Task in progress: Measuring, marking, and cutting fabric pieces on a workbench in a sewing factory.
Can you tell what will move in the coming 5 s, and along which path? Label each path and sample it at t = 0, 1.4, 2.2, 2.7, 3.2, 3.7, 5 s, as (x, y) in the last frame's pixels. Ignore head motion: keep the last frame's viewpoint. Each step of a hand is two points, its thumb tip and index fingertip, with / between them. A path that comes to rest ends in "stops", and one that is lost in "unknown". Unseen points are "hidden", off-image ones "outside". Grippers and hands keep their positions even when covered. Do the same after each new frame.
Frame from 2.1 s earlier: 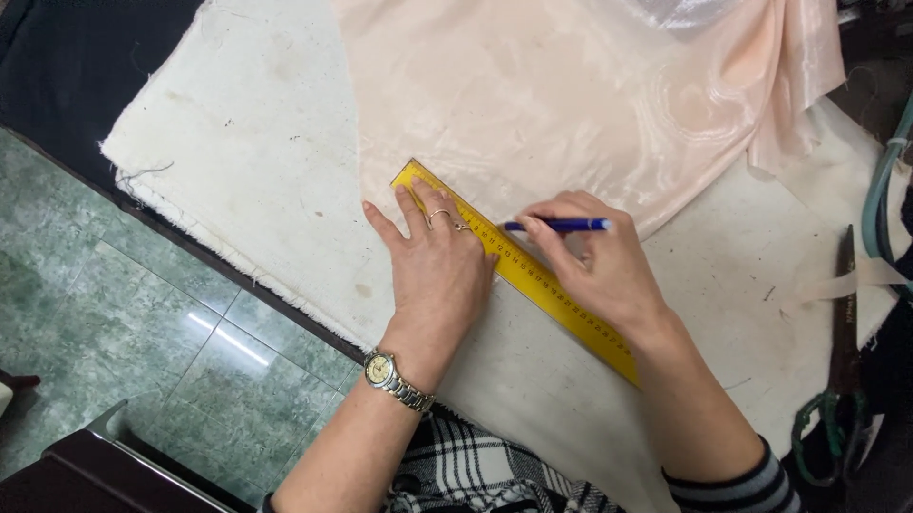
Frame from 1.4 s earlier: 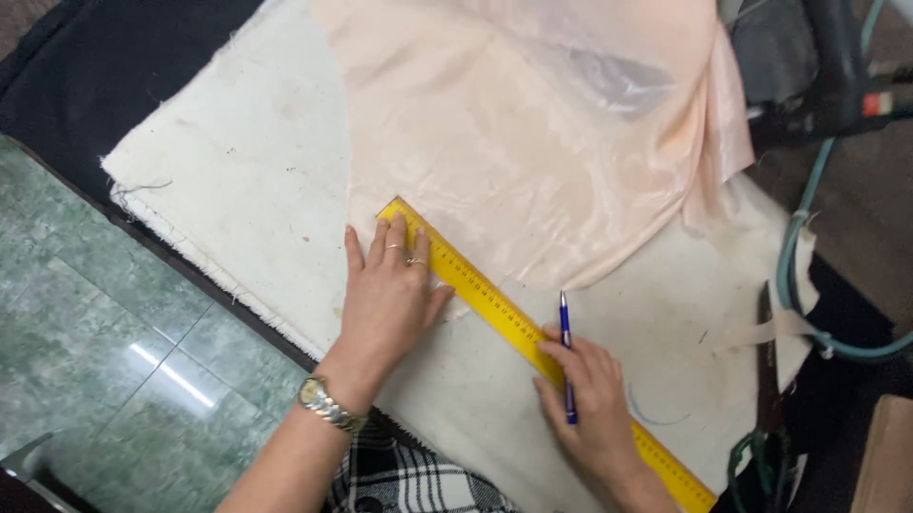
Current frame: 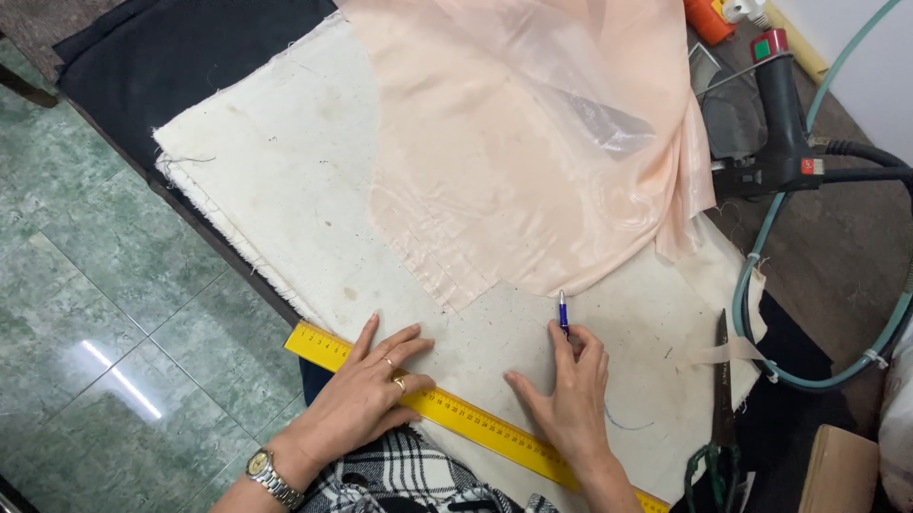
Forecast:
yellow ruler: (474, 425) (494, 417) (472, 404) (472, 404) (472, 404) (472, 404) (486, 391)
blue pen: (564, 319) (625, 308) stops
green-handled tailor's scissors: (723, 425) (723, 425) (723, 425) (723, 425) (723, 425) (729, 437) (576, 427)
thin sheer fabric scrap: (728, 351) (728, 351) (728, 351) (721, 356) (784, 463) (775, 453) (775, 453)
left hand: (421, 418)/(435, 387) (457, 406)/(460, 370) (453, 386)/(459, 366) (453, 387)/(458, 369) (444, 377)/(443, 362) (442, 381)/(438, 364) (447, 359)/(443, 333)
right hand: (507, 376)/(554, 322) (497, 332)/(502, 345) (674, 400)/(671, 403) (735, 382)/(746, 364) (782, 504)/(815, 503) outside/(766, 485) (563, 474)/(579, 447)

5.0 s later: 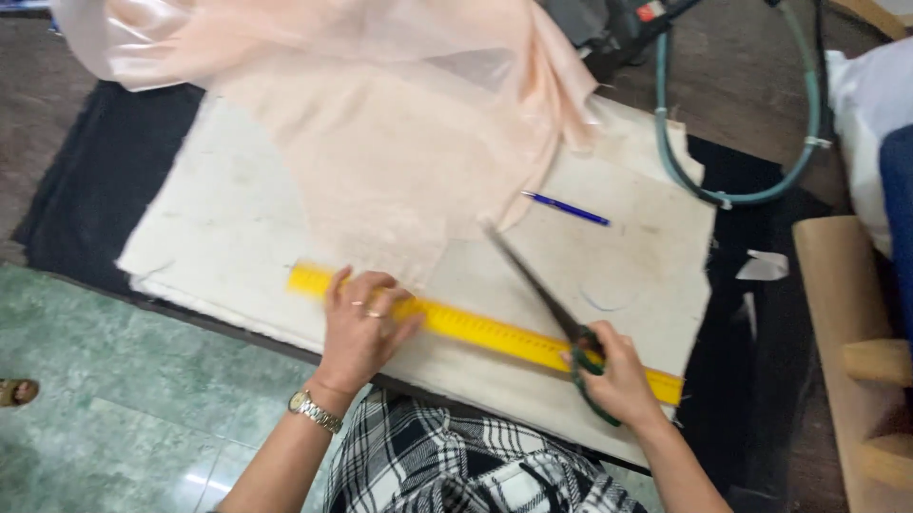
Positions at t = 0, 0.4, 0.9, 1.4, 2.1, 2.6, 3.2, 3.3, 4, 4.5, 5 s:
yellow ruler: (485, 333) (498, 226) (476, 215) (275, 158) (144, 203) (176, 169) (181, 164) (177, 163) (268, 200) (200, 169) (196, 166)
green-handled tailor's scissors: (568, 325) (583, 255) (562, 257) (425, 238) (512, 254) (516, 246) (520, 251) (518, 254) (391, 312) (325, 367) (326, 367)
left hand: (421, 318)/(405, 299) (398, 325)/(409, 298) (407, 313)/(417, 287) (339, 215)/(343, 199) (248, 211)/(243, 202) (286, 205)/(276, 191) (290, 203)/(268, 196) (292, 203)/(267, 197) (290, 201)/(270, 193) (287, 195)/(256, 188) (289, 194)/(259, 188)
right hand: (570, 367)/(573, 338) (556, 289)/(580, 293) (533, 292)/(556, 294) (402, 283)/(428, 267) (495, 280)/(503, 286) (498, 273)/(503, 278) (500, 276)/(507, 280) (500, 280)/(507, 280) (362, 338)/(371, 342) (318, 401)/(303, 400) (316, 399)/(303, 400)

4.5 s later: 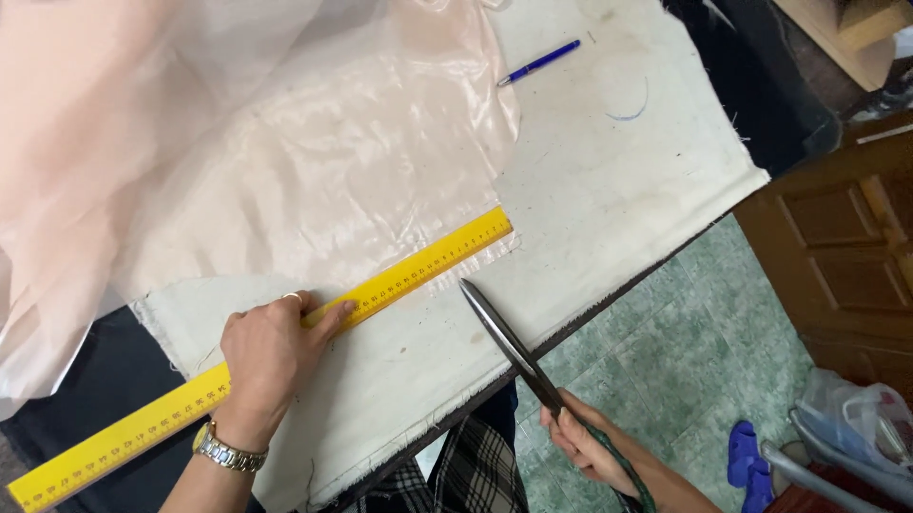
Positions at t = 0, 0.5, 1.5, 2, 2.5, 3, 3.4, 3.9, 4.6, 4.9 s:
green-handled tailor's scissors: (536, 382) (540, 381) (576, 357) (575, 344) (581, 338) (580, 339) (579, 342) (574, 347) stops
right hand: (560, 408)/(541, 421) (561, 408)/(542, 420) (589, 375)/(565, 396) (583, 361)/(564, 384) (589, 364)/(598, 341) (585, 362)/(598, 340) (584, 366)/(597, 343) (577, 366)/(590, 345) (576, 371)/(587, 348) (575, 376)/(583, 352)

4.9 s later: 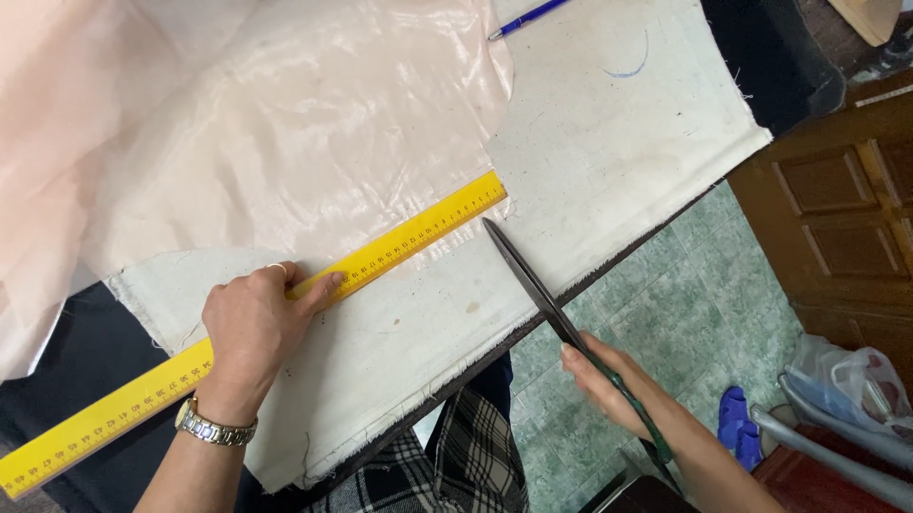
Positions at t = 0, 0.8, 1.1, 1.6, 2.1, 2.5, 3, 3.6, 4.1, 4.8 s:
yellow ruler: (200, 362) (270, 292) (260, 290) (262, 288) (261, 292) (179, 280) (271, 142) stops
green-handled tailor's scissors: (562, 326) (518, 354) (520, 356) (490, 333) (492, 337) (570, 332) (647, 157) (616, 88) (591, 90) (570, 102)
left hand: (335, 277)/(297, 309) (298, 262)/(285, 283) (278, 258)/(279, 280) (279, 257)/(277, 281) (281, 260)/(279, 281) (190, 262)/(186, 279) (443, 250)/(416, 235) (477, 234)/(443, 233) (485, 216)/(437, 239) (485, 216)/(438, 238)
right hand: (569, 351)/(577, 327) (531, 381)/(518, 398) (539, 381)/(521, 406) (491, 352)/(484, 370) (478, 352)/(468, 338) (581, 353)/(597, 372) (669, 161)/(664, 184) (646, 80)/(634, 110) (614, 85)/(611, 111) (594, 104)/(596, 113)

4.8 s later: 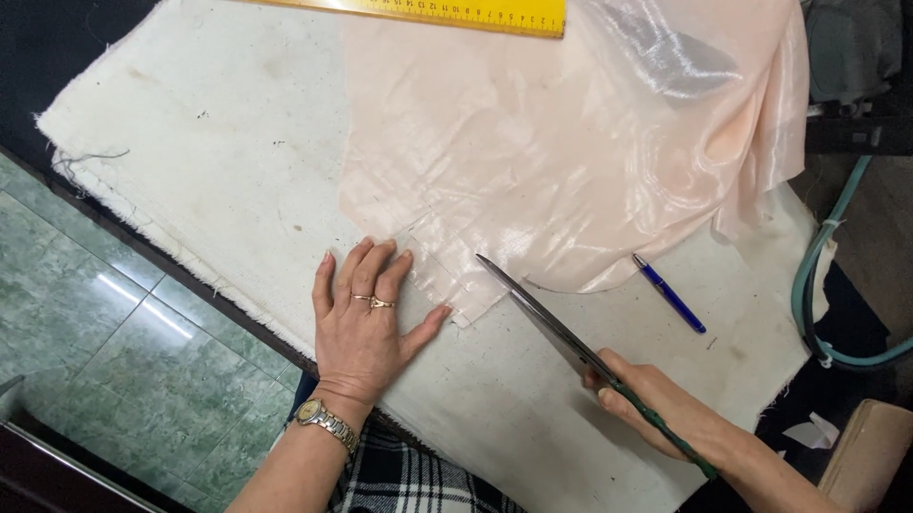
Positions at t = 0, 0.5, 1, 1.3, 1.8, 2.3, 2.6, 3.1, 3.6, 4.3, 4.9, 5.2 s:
yellow ruler: (399, 6) (399, 6) (399, 6) (399, 6) (399, 6) (399, 6) (399, 6) (399, 6) (399, 6) (399, 6) (399, 6) outside
green-handled tailor's scissors: (592, 362) (595, 364) (594, 364) (591, 362) (591, 365) (594, 364) (575, 345) (579, 346) (559, 325) (575, 345) (596, 347) (596, 347)
left hand: (447, 303)/(407, 256) (449, 303)/(408, 256) (447, 302)/(407, 255) (447, 303)/(407, 254) (447, 304)/(407, 255) (447, 303)/(407, 255) (445, 302)/(407, 255) (444, 301)/(406, 254) (445, 301)/(406, 253) (445, 301)/(407, 254) (361, 227)/(354, 186) (217, 8)/outside
right hand: (597, 390)/(589, 393) (599, 391)/(589, 398) (597, 388)/(586, 399) (592, 391)/(589, 399) (588, 390)/(595, 404) (591, 387)/(597, 405) (570, 369)/(577, 386) (563, 365)/(572, 385) (543, 346)/(568, 367) (565, 373)/(598, 374) (686, 384)/(690, 371) (717, 283)/(701, 273)

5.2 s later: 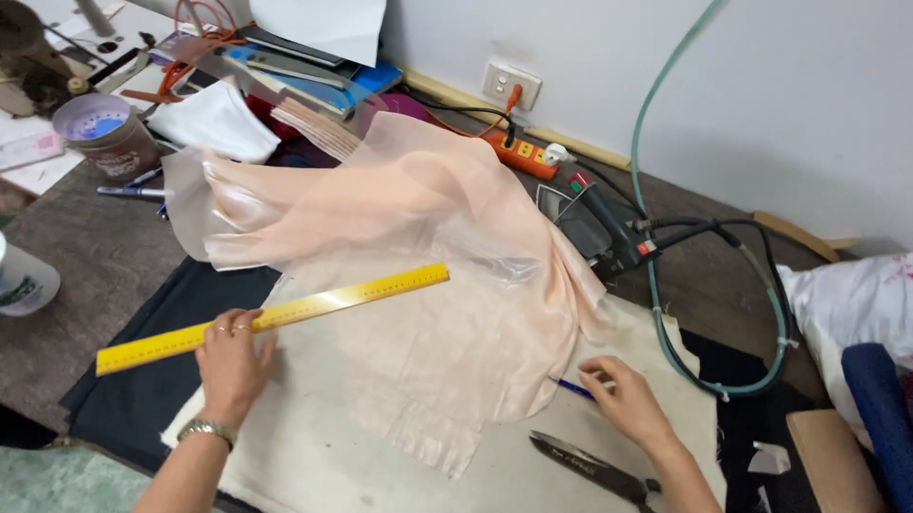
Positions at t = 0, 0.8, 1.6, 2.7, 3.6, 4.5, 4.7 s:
yellow ruler: (278, 315) (103, 275) hidden (111, 306) stops
blue pen: (578, 390) hidden (571, 387) (448, 382) (149, 254) (163, 243) (163, 243)
large peach satin fabric: (421, 239) (421, 239) (421, 239) (421, 239) (421, 239) (395, 231) (397, 206)
small rectangular peach fabric piece: (439, 446) (439, 446) (439, 446) (424, 429) (226, 393) hidden hidden
left hand: (272, 340)/(258, 313) (95, 359)/(77, 359) (365, 428)/(353, 422) (405, 426)/(394, 426) (158, 268)/(163, 264) (290, 230)/(289, 205) (306, 241)/(315, 224)
right hand: (581, 374)/(576, 372) (485, 251)/(493, 241) (589, 366)/(577, 359) (443, 393)/(451, 387) (262, 345)/(266, 340) (508, 197)/(502, 202) (513, 180)/(514, 186)

